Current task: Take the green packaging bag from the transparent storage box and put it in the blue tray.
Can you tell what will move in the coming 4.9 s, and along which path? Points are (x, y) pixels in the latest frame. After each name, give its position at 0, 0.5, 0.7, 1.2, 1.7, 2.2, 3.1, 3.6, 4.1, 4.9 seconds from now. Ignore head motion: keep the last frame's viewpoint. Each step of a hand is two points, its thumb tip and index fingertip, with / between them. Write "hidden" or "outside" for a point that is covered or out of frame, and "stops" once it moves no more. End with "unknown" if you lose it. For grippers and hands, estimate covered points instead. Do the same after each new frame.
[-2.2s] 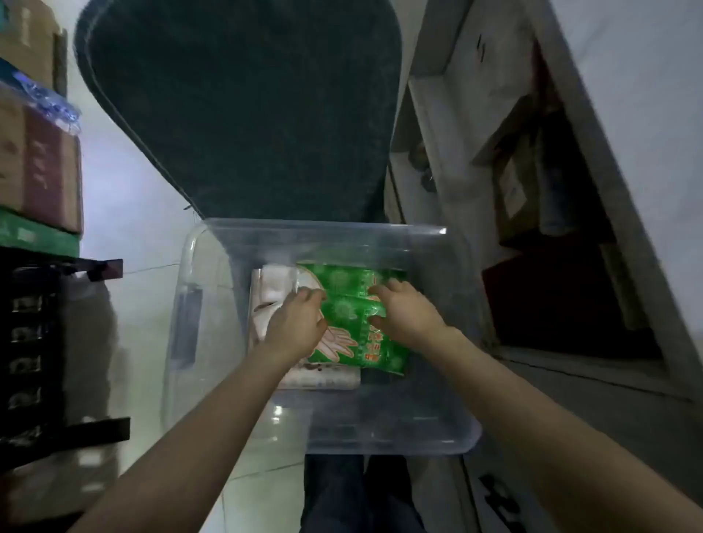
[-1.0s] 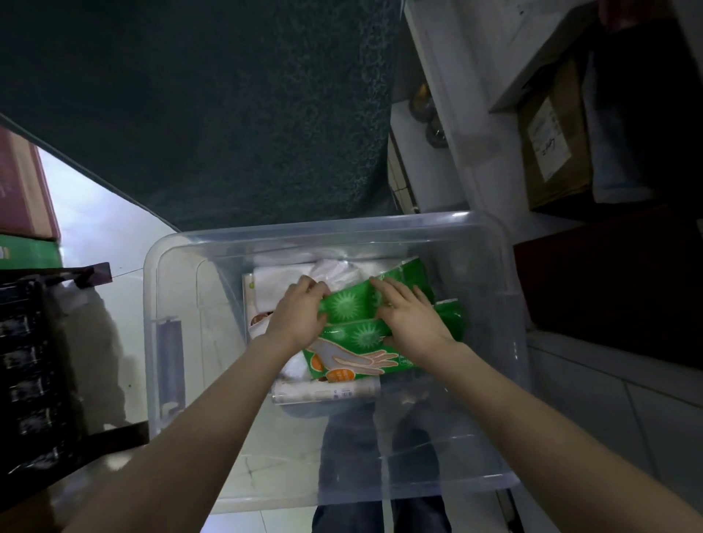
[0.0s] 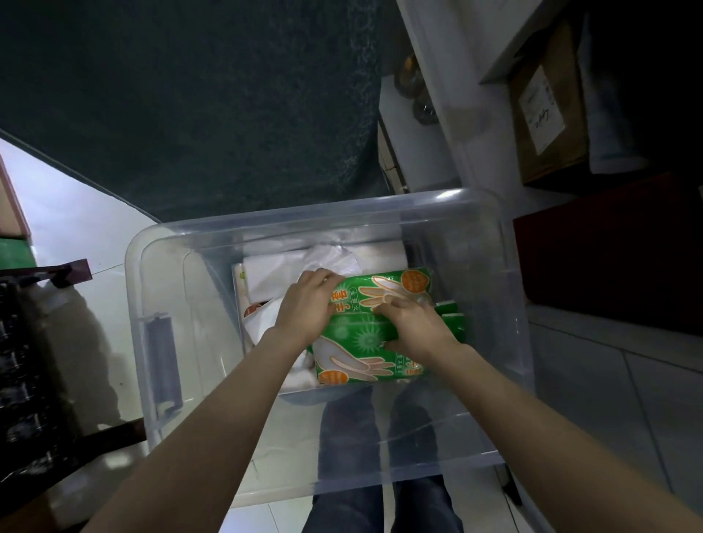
green disposable glove packet: (379, 291) (397, 297) (415, 304) outside hidden hidden hidden hidden hidden hidden
green disposable glove packet: (368, 348) (376, 343) (381, 347) (526, 459) hidden outside outside stops
left hand: (330, 303)/(340, 275) (348, 320)/(357, 305) (372, 341)/(369, 320) outside unknown
right hand: (387, 345)/(374, 308) (401, 350)/(381, 288) (409, 354)/(396, 303) outside unknown

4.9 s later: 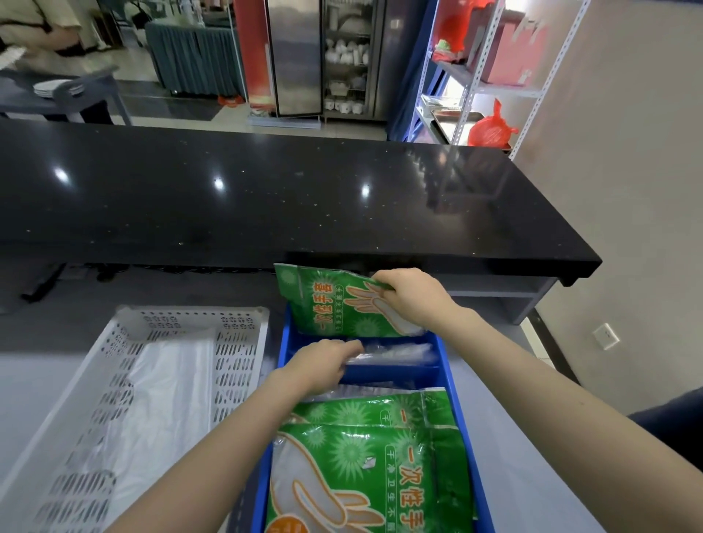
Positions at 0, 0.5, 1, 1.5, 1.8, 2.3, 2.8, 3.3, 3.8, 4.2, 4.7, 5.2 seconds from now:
green disposable glove packet: (346, 303) (343, 320) (348, 322) (350, 326) (350, 326) hidden hidden hidden hidden hidden hidden hidden
green disposable glove packet: (368, 480) (368, 480) (368, 480) (368, 480) (366, 486) (370, 376) (353, 337) (352, 339) (363, 363) stops
green disposable glove packet: (368, 411) (368, 411) (368, 411) (368, 411) (368, 411) (368, 411) (368, 411) (368, 411) (369, 468) (377, 410) (366, 326) (364, 299)
bunch of clear plastic gloves: (390, 354) (377, 358) (366, 367) (355, 358) (350, 357) (299, 309) (281, 295) (302, 301) (319, 309) (315, 321) (296, 360) (347, 371)
left hand: (339, 365)/(355, 358) (332, 355)/(356, 336) (340, 362)/(358, 344) (300, 359)/(320, 341) (286, 364)/(302, 342) (252, 328)/(261, 318) (233, 313)/(244, 304) (261, 317)/(268, 303) (283, 323)/(288, 311) (278, 335)/(284, 323) (295, 385)/(301, 370) (306, 379)/(325, 360)
right hand: (376, 290)/(369, 281) (373, 321)/(369, 307) (362, 342)/(359, 339) (345, 431)/(340, 367) (335, 478)/(341, 417) (351, 355)/(346, 319) (349, 322)/(343, 299) (355, 353)/(353, 320) (345, 422)/(346, 388) (367, 382)/(359, 358) (370, 293)/(365, 276) (363, 279)/(359, 261)

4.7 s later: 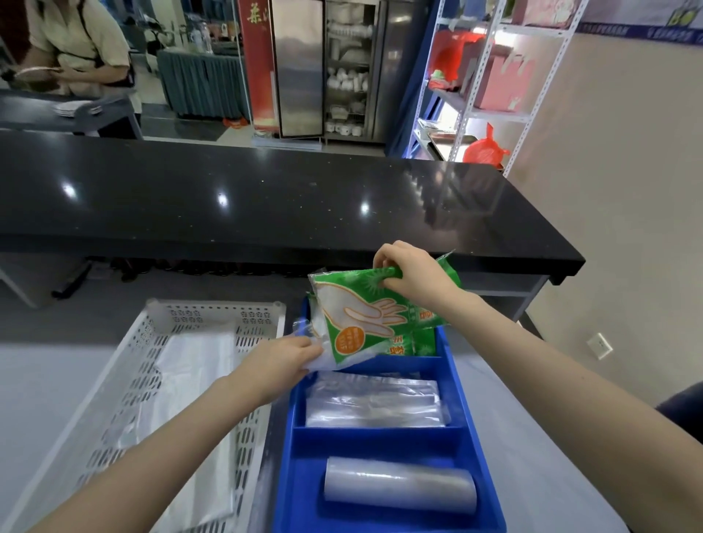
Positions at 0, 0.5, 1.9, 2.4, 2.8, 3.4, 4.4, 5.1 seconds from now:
green disposable glove packet: (379, 311) (377, 288) (372, 314) (375, 309) (375, 315) stops
bunch of clear plastic gloves: (315, 344) (361, 353) (396, 352) (376, 335) (368, 339) (372, 343) (362, 344) (365, 341)
left hand: (313, 368)/(319, 355) (324, 362)/(341, 345) (351, 356)/(373, 337) (356, 339)/(372, 312) (353, 352)/(353, 344) (353, 349)/(349, 346) (320, 353)/(326, 333) (353, 384)/(361, 347)
right hand: (382, 285)/(377, 269) (376, 272)/(372, 256) (375, 307)/(369, 303) (400, 338)/(394, 328) (397, 354)/(388, 344) (391, 350)/(392, 350) (406, 360)/(404, 331) (393, 354)/(384, 329)

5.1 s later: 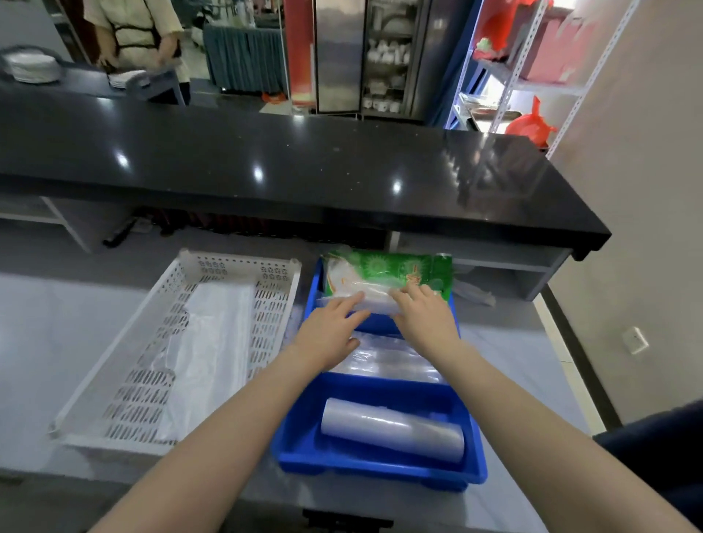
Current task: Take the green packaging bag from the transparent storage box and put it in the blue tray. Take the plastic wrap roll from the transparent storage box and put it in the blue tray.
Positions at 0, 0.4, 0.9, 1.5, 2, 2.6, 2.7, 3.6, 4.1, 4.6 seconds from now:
left hand: (357, 336)/(368, 304) (358, 308)/(371, 274) (356, 311)/(355, 306) (348, 305)/(349, 293) (348, 314)/(351, 304) (349, 323)/(351, 304) (334, 321)/(338, 300) outside outside outside
right hand: (398, 313)/(392, 290) (396, 301)/(388, 275) (391, 306)/(395, 308) (400, 308)/(410, 302) (386, 316)/(393, 318) (369, 320)/(375, 309) (372, 322)/(380, 301) outside outside outside

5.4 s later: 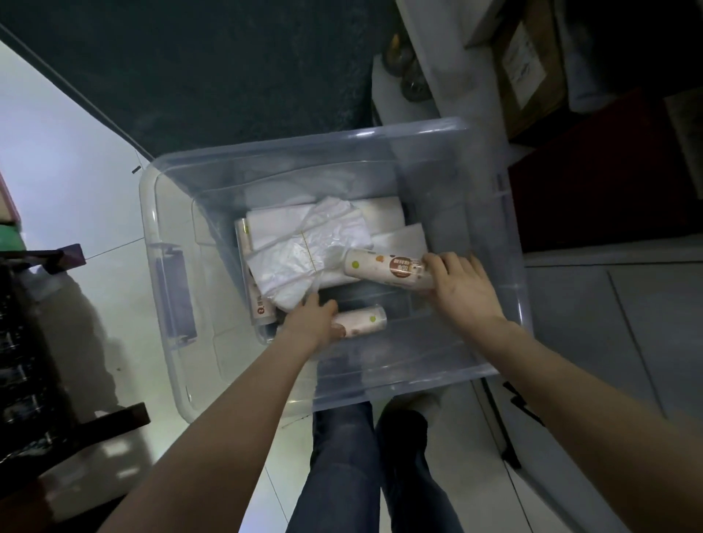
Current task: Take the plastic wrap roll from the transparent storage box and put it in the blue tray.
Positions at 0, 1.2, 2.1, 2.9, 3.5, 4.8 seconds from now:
labeled plastic wrap roll: (341, 324) outside hidden outside outside outside
labeled plastic wrap roll: (390, 269) hidden hidden outside outside hidden
left hand: (343, 331)/(331, 313) outside outside outside outside unknown

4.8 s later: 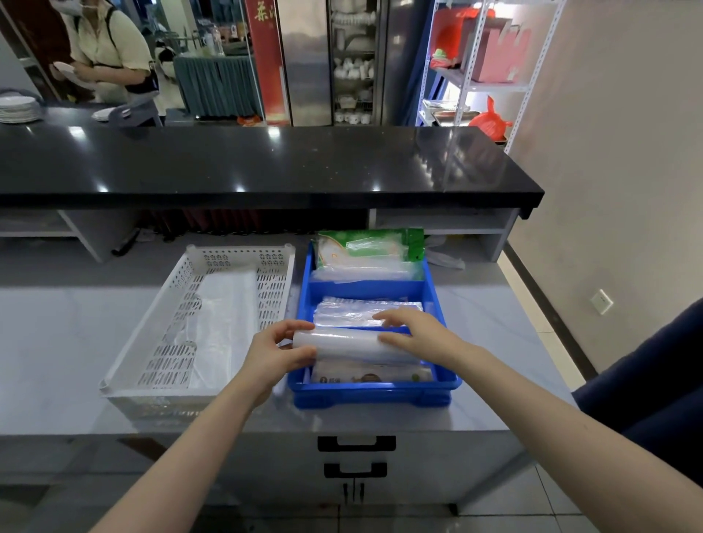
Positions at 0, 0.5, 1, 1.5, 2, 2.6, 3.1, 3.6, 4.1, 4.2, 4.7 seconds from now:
bundle of white plastic bags: outside outside outside outside outside outside outside outside outside outside (321, 319)
left hand: (317, 352)/(314, 329) (329, 351)/(327, 328) (307, 384)/(302, 351) outside outside outside outside outside outside outside (298, 321)/(299, 307)
right hand: (380, 337)/(374, 317) (395, 359)/(386, 330) (378, 369)/(369, 337) outside/(120, 516) outside outside outside outside outside (35, 525)/(24, 502) (340, 318)/(338, 300)

